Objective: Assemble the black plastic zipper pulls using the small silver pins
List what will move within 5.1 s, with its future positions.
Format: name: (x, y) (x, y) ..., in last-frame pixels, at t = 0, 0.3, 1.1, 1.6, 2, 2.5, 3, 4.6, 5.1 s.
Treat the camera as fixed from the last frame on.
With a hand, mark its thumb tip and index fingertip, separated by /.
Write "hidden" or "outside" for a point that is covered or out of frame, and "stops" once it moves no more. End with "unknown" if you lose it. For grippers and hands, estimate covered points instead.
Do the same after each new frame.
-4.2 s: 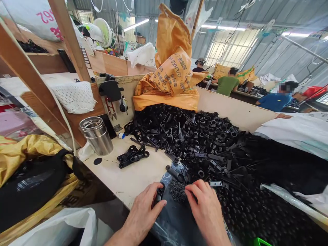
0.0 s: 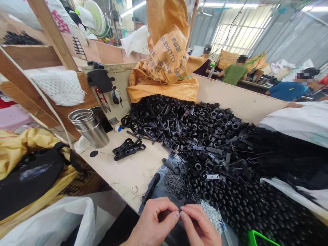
black plastic zipper pull with ring end: (151, 188) (151, 188) (151, 188) (151, 188) (151, 188) (151, 188) (152, 187) (166, 215) (166, 215)
tiny black pin with spring: (180, 211) (179, 215) (176, 216) (172, 218) (172, 218) (170, 217) hidden hidden hidden
left hand: (178, 212)/(179, 223) (176, 217)/(178, 227) (176, 218)/(178, 228) (172, 222)/(172, 229) (175, 216)/(172, 229) (173, 217)/(169, 228) (156, 203)/(158, 195) (166, 232)/(170, 202) (164, 231)/(169, 202)

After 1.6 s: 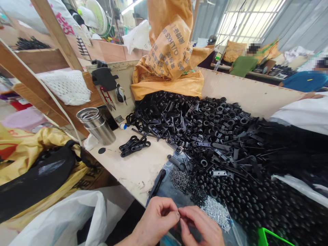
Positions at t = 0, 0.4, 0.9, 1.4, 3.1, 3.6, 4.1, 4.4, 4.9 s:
black plastic zipper pull with ring end: (158, 183) (158, 183) (158, 183) (158, 182) (172, 209) (173, 209) (173, 208) stops
left hand: (178, 217)/(178, 223) (182, 211)/(179, 223) (179, 211)/(176, 222) (163, 197)/(164, 190) (173, 225)/(176, 197) (171, 225)/(175, 197) stops

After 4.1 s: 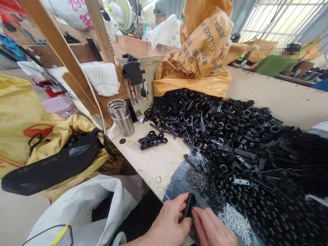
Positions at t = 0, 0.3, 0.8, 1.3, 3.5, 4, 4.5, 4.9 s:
black plastic zipper pull with ring end: (189, 208) (188, 206) (188, 206) (187, 203) (204, 202) (202, 205) (211, 212) (211, 217)
left hand: (189, 223)/(192, 197) (189, 221)/(194, 196) (191, 222)/(196, 198) (189, 225)/(194, 196) (209, 201)/(203, 190) (208, 196)/(203, 193) (213, 214)/(205, 188) (212, 231)/(208, 191)

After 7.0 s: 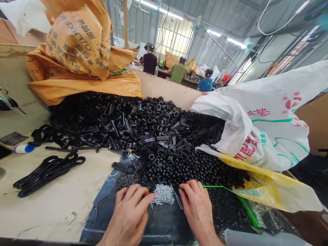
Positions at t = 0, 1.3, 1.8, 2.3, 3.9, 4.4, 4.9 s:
gray electric screwdriver: (254, 239) (254, 239) (254, 239) hidden hidden hidden (197, 209)
small silver pin: hidden hidden (171, 204) (150, 205) (147, 205) hidden hidden
left hand: (146, 200)/(158, 196) (142, 206)/(149, 202) (142, 209)/(149, 204) (142, 210)/(150, 204) (146, 208)/(148, 212) (146, 210)/(148, 212) (145, 211)/(147, 212)
right hand: (183, 188)/(180, 190) (174, 206)/(176, 209) (175, 203)/(176, 208) (153, 211)/(151, 210) (152, 211)/(146, 210) unknown

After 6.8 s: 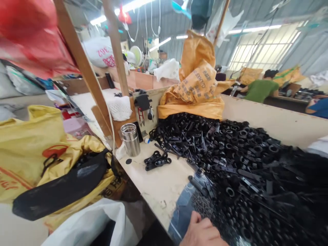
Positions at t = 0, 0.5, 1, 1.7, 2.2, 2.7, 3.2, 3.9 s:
tiny black pin with spring: hidden hidden hidden hidden hidden (208, 225) (208, 230) (208, 232)

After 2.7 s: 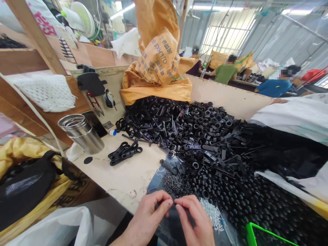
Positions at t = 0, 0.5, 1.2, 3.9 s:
tiny black pin with spring: (174, 202) (173, 207) (172, 210) hidden
left hand: (172, 198)/(171, 210) (174, 204)/(173, 215) (172, 207)/(170, 216) (136, 164)/(142, 154)
right hand: (180, 208)/(175, 206) (176, 212)/(173, 209) (177, 217)/(172, 214) unknown

